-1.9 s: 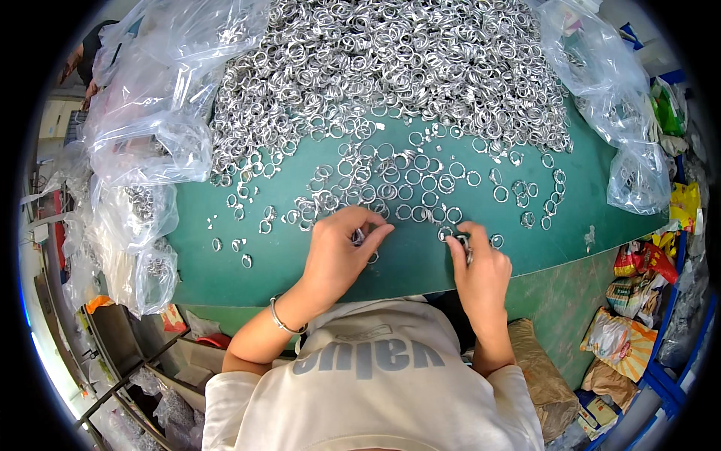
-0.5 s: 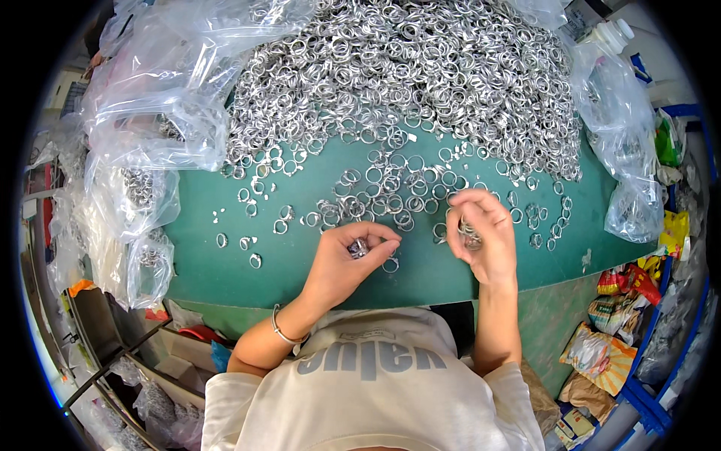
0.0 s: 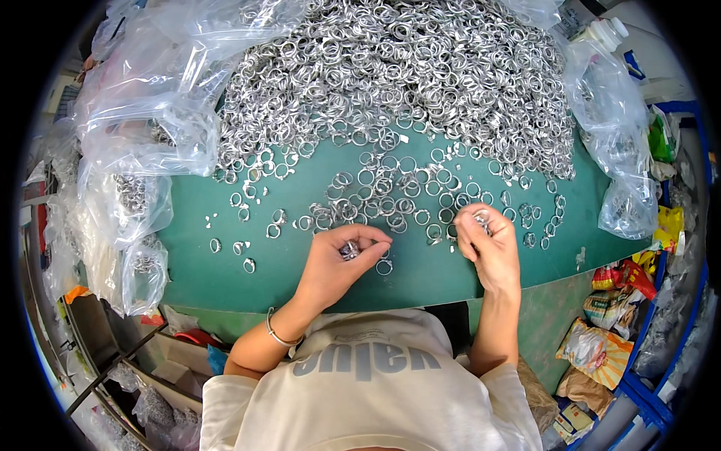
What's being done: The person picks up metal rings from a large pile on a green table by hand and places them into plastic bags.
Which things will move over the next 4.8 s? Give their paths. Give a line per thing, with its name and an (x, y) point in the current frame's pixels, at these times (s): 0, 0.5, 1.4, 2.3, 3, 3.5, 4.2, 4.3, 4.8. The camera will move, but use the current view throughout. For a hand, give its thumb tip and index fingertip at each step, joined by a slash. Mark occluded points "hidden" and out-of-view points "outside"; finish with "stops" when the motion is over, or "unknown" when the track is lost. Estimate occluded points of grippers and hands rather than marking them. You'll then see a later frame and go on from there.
bunch of silver metal rings: (349, 250) (354, 251) (360, 252) (368, 253) (365, 257) (363, 257) (365, 257) (367, 258) (372, 259)
handful of silver metal rings: (481, 222) (480, 222) (478, 223) (482, 225) (465, 213) (518, 229) (507, 223) (499, 217) (550, 244)
left hand: (384, 247)/(386, 242) (389, 250)/(391, 243) (395, 250)/(398, 244) (402, 254)/(407, 248) (399, 257)/(404, 249) (398, 258)/(402, 250) (399, 258)/(402, 250) (400, 258)/(403, 250) (406, 260)/(410, 254)
right hand: (463, 216)/(457, 223) (421, 218)/(425, 215) (463, 207)/(465, 200) (468, 206)/(471, 205) (456, 199)/(461, 200) (541, 208)/(524, 208) (492, 209)/(498, 200) (486, 206)/(494, 199) (568, 227)/(558, 220)

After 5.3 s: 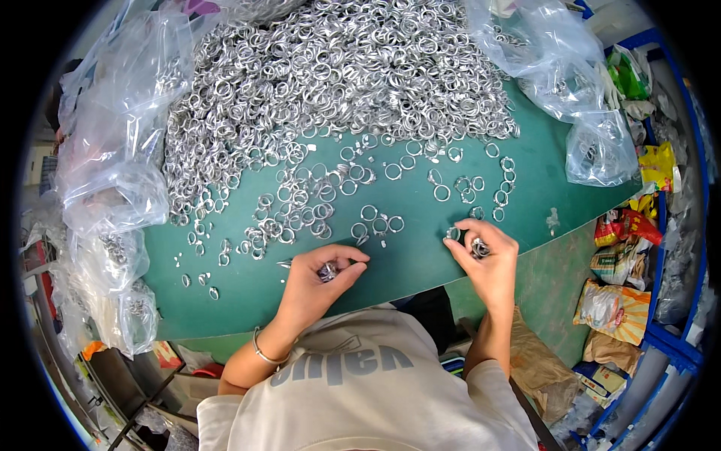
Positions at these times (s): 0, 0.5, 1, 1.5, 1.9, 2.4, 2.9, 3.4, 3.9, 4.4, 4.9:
bunch of silver metal rings: (327, 272) (331, 272) (334, 270) (339, 274) (348, 282) (317, 259) (324, 259) (305, 238) (308, 238) (308, 238) (307, 260)
handful of silver metal rings: (479, 247) (532, 239) (514, 237) (493, 251) (393, 279) (393, 264) (375, 260) (409, 205) (429, 200) (539, 203) hidden
left hand: (361, 267)/(363, 262) (362, 267)/(365, 260) (367, 267)/(370, 260) (371, 268)/(377, 260) (361, 244)/(379, 258) (341, 244)/(354, 243) (357, 255)/(368, 246) (338, 230)/(349, 224) (339, 231)/(349, 227) (337, 230)/(346, 228) (335, 249)/(345, 243)
right hand: (450, 244)/(461, 228) (547, 210)/(532, 195) (495, 223)/(508, 211) (498, 232)/(477, 238) (378, 252)/(368, 268) (385, 236)/(372, 239) (367, 222)/(348, 223) (432, 174)/(408, 169) (450, 170)/(431, 158) (553, 180)/(551, 178) (618, 154)/(600, 141)

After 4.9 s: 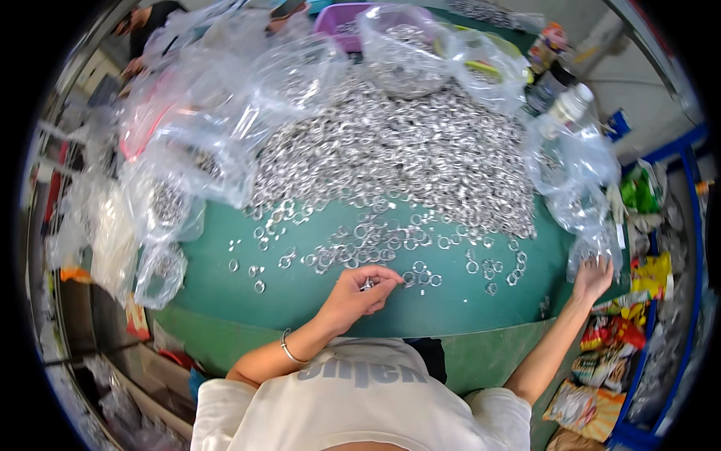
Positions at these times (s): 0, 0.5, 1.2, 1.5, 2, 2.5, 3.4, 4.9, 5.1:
bunch of silver metal rings: (367, 285) (337, 314) (331, 313) (335, 283) (342, 234) (345, 283) (343, 303) (334, 323) (330, 323)
few silver metal rings: hidden hidden hidden hidden (405, 239) (384, 277) hidden hidden hidden
left hand: (393, 284)/(400, 282) (346, 289)/(361, 298) (342, 289)/(352, 302) (357, 244)/(354, 235) (362, 236)/(360, 235) (365, 281)/(367, 276) (347, 274)/(366, 286) (350, 296)/(351, 323) (351, 305)/(350, 328)
right hand: (610, 259)/(599, 249) (408, 266)/(402, 247) (380, 228)/(376, 220) (401, 245)/(398, 235) (408, 240)/(405, 237) (394, 269)/(380, 258) (412, 269)/(413, 259) (441, 289)/(447, 275) (424, 285)/(427, 271)

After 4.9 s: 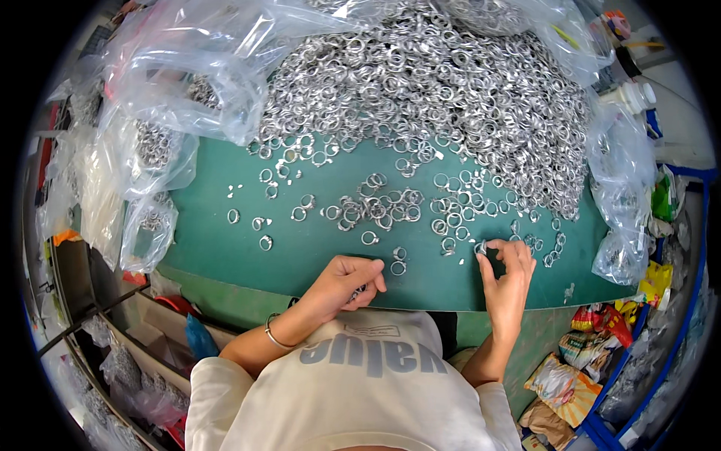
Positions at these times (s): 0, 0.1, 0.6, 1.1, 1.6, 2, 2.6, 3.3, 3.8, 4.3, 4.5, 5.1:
bunch of silver metal rings: (357, 292) (351, 291) (331, 285) (313, 280) (299, 289) (266, 267) (235, 244) (272, 269) (243, 249) (242, 246) (279, 259) (305, 252)
silver metal ring: (233, 216) (233, 216) (233, 216) (233, 216) (233, 216) (233, 216) (236, 220) (296, 259) (243, 222) (250, 222) hidden hidden
few silver metal rings: hidden hidden hidden hidden hidden hidden hidden hidden hidden (334, 207) (325, 226) (333, 230)
left hand: (379, 260)/(377, 292) (379, 272)/(374, 298) (365, 277)/(368, 292) (336, 268)/(341, 276) (319, 281)/(315, 277) (285, 257)/(264, 241) (250, 228)/(244, 222) (297, 261)/(302, 259) (253, 229)/(250, 228) (258, 228)/(259, 226) (280, 227)/(292, 229) (294, 225)/(313, 217)
right hand: (478, 260)/(488, 247) (462, 254)/(470, 239) (405, 258)/(410, 235) (394, 227)/(393, 217) (360, 240)/(357, 221) (381, 235)/(377, 213) (377, 231)/(373, 214) (336, 261)/(333, 250) (283, 180)/(280, 171) (335, 205)/(330, 207) (332, 222)/(320, 216) (347, 255)/(319, 204)

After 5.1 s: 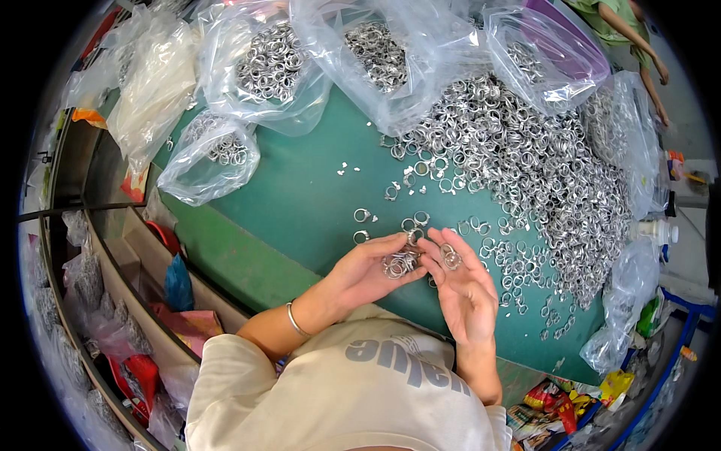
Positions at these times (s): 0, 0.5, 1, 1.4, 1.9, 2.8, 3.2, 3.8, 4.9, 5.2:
bunch of silver metal rings: (400, 263) (408, 262) (398, 255) (407, 257) (421, 273) (439, 283) (433, 272) (472, 260) (581, 247) (558, 257)
few silver metal rings: (449, 257) (448, 258) (467, 276) hidden hidden (505, 273) (502, 278) (510, 288) (548, 296) (544, 294)
left hand: (400, 234)/(421, 234) (405, 235)/(428, 237) (394, 233)/(415, 234) (401, 235)/(418, 236) (428, 250)/(444, 255) (451, 246)/(477, 263) (448, 244)/(455, 261) (490, 233)/(492, 250) (593, 220)/(595, 229) (573, 232)/(573, 247)
right hand: (454, 283)/(444, 228) (448, 272)/(448, 231) (493, 275)/(491, 241) (599, 350)/(606, 343) (610, 337)/(618, 343) (512, 277)/(510, 267) (510, 281)/(507, 272) (511, 286)/(514, 272) (544, 295)/(546, 278) (544, 296)/(543, 279)

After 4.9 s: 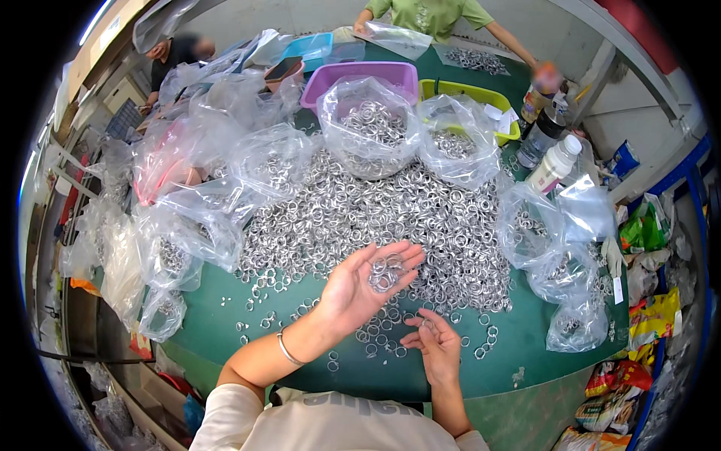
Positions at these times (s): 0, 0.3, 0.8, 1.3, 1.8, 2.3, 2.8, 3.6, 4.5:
bunch of silver metal rings: (385, 273) (379, 293) (427, 298) (347, 295) (270, 304) (244, 302) (226, 310) (181, 325) hidden
few silver metal rings: (429, 325) (420, 326) (440, 335) (437, 332) (422, 322) (381, 319) (349, 322) (338, 327) (309, 352)
left hand: (374, 244)/(404, 244) (384, 262)/(396, 274) (429, 277)/(445, 280) (347, 263)/(360, 274) (260, 279)/(271, 282) (229, 288)/(238, 282) (210, 301)/(216, 290) (170, 325)/(172, 314) (178, 322)/(172, 313)
right hand: (420, 327)/(418, 310) (418, 328)/(412, 314) (437, 337)/(432, 325) (441, 332)/(434, 323) (418, 329)/(420, 309) (380, 324)/(382, 308) (346, 326)/(349, 312) (335, 333)/(339, 316) (308, 348)/(299, 326)

